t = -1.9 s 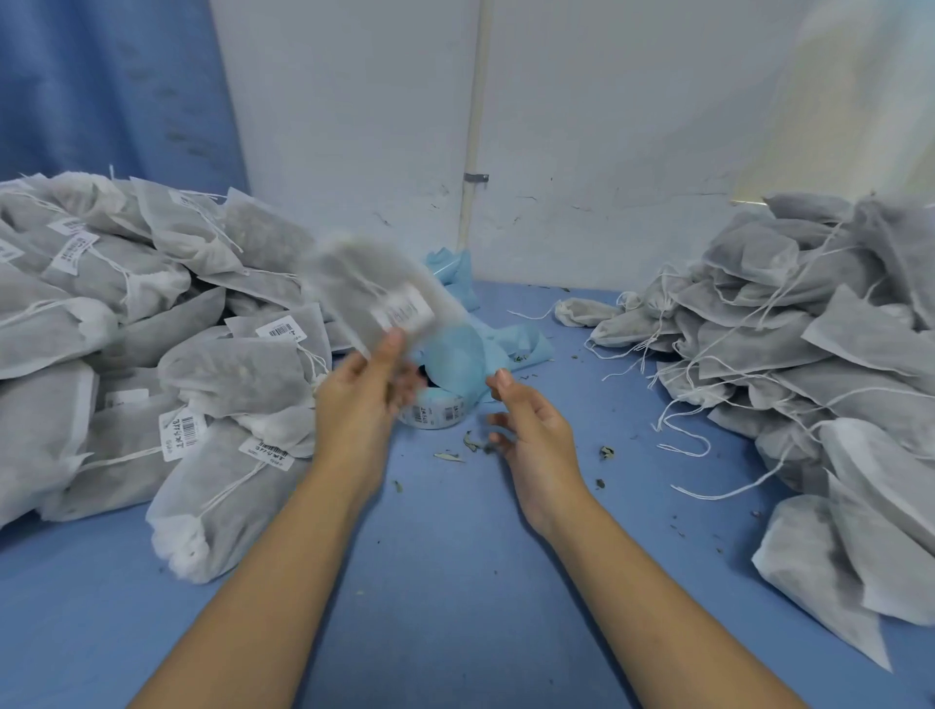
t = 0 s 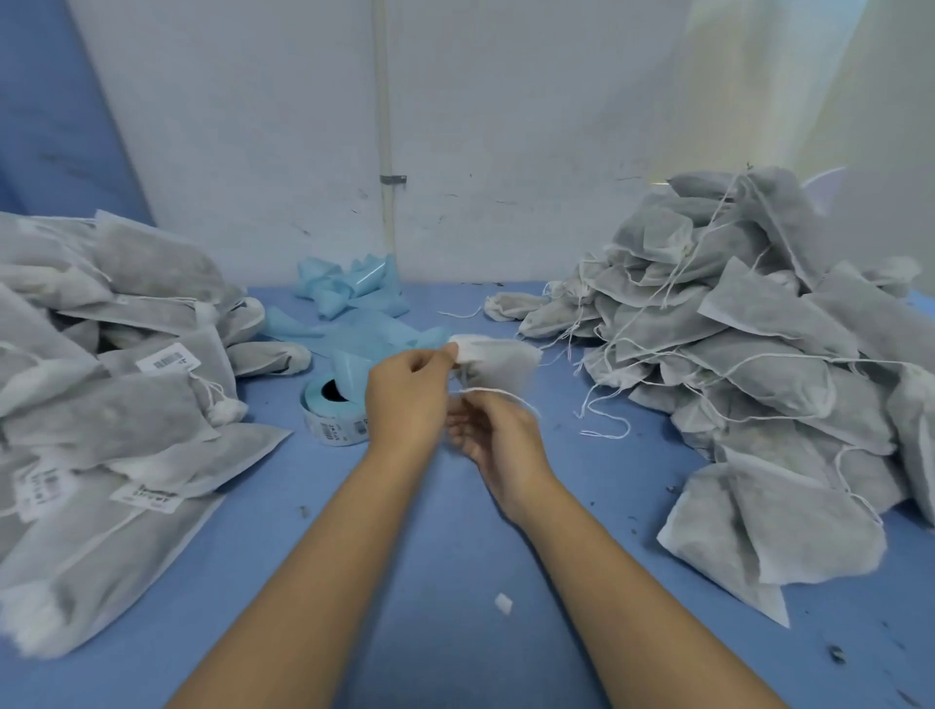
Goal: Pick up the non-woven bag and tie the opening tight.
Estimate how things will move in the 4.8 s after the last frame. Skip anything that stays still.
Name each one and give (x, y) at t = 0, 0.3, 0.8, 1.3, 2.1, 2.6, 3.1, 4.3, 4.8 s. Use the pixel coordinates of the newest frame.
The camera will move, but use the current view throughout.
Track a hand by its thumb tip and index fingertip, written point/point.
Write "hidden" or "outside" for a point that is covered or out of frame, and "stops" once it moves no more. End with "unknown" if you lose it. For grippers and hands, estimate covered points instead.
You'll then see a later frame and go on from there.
white non-woven drawstring bag: (494, 365) (447, 388) (466, 383) (458, 393) (442, 377) (467, 410) (453, 416) (431, 404) (437, 408)
left hand: (447, 342)/(450, 379) (411, 413)/(436, 390) (434, 436)/(452, 414) (420, 409)/(419, 417) (429, 408)/(435, 401) (448, 407)/(456, 420) (418, 391)/(422, 401) (425, 410)/(437, 415) (427, 416)/(437, 420)
right hand: (467, 402)/(452, 418) (432, 404)/(422, 420) (448, 403)/(444, 401) (455, 400)/(455, 416) (471, 426)/(450, 378) (476, 391)/(465, 373) (431, 413)/(421, 412) (453, 399)/(444, 402) (462, 400)/(459, 404)

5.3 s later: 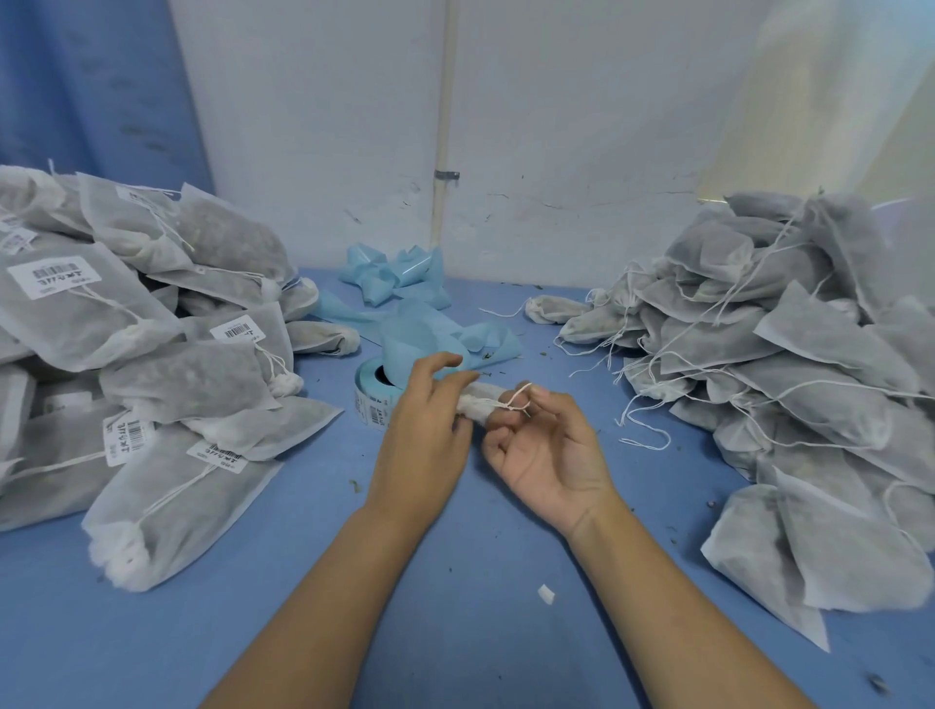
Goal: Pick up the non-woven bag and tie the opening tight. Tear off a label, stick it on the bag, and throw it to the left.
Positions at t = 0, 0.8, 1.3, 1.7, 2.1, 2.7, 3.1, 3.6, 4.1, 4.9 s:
white non-woven drawstring bag: (486, 403) (468, 388) (453, 362) (374, 354) (370, 433) (395, 451) (403, 453) (403, 455) (403, 457) (397, 409)
left hand: (454, 415)/(471, 379) (424, 374)/(452, 339) (465, 358)/(400, 304) (373, 346)/(369, 322) (356, 424)/(380, 386) (389, 438)/(427, 415) (398, 441)/(438, 416) (403, 445)/(441, 411) (396, 446)/(438, 415) (404, 405)/(412, 369)
right hand: (524, 394)/(520, 394) (485, 396)/(496, 400) (475, 382)/(488, 391) (454, 402)/(458, 379) (442, 412)/(436, 409) (444, 416)/(451, 365) (445, 407)/(446, 395) (441, 417)/(438, 395) (472, 404)/(457, 390) (428, 418)/(430, 367)

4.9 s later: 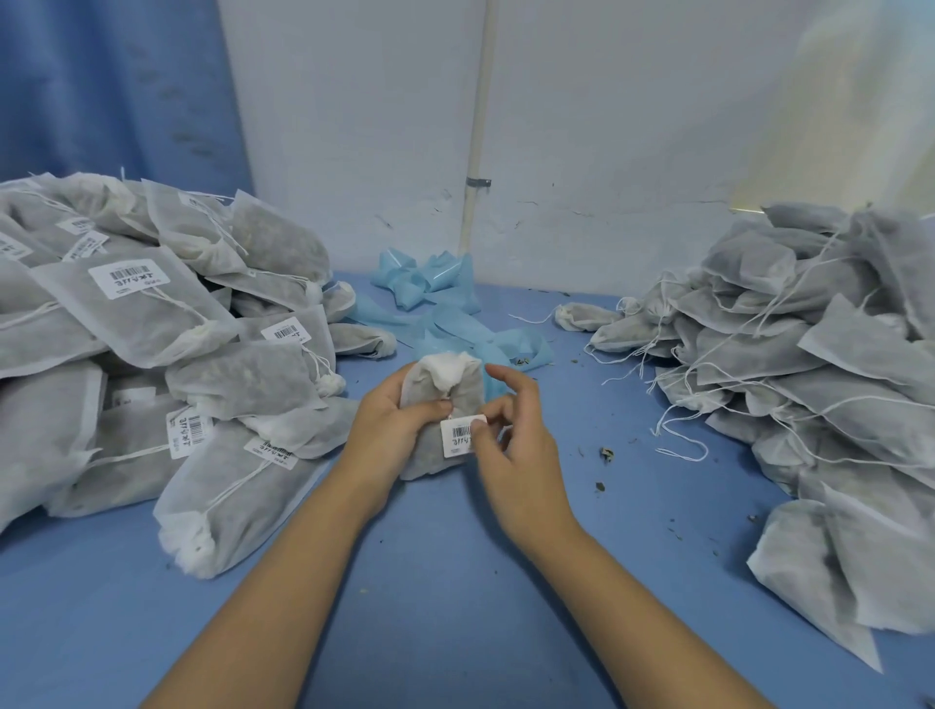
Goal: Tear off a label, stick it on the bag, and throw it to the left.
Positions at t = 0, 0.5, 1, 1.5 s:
white non-woven drawstring bag: (441, 412) (451, 404) (473, 384) (467, 377)
white barcode label: (463, 436) (472, 433) (488, 406) (483, 399)
left hand: (447, 409)/(457, 374) (464, 398)/(463, 368) (472, 412)/(479, 398) (461, 391)/(447, 416)
right hand: (472, 422)/(477, 373) (445, 419)/(472, 403) (495, 384)/(486, 395) (502, 383)/(483, 403)

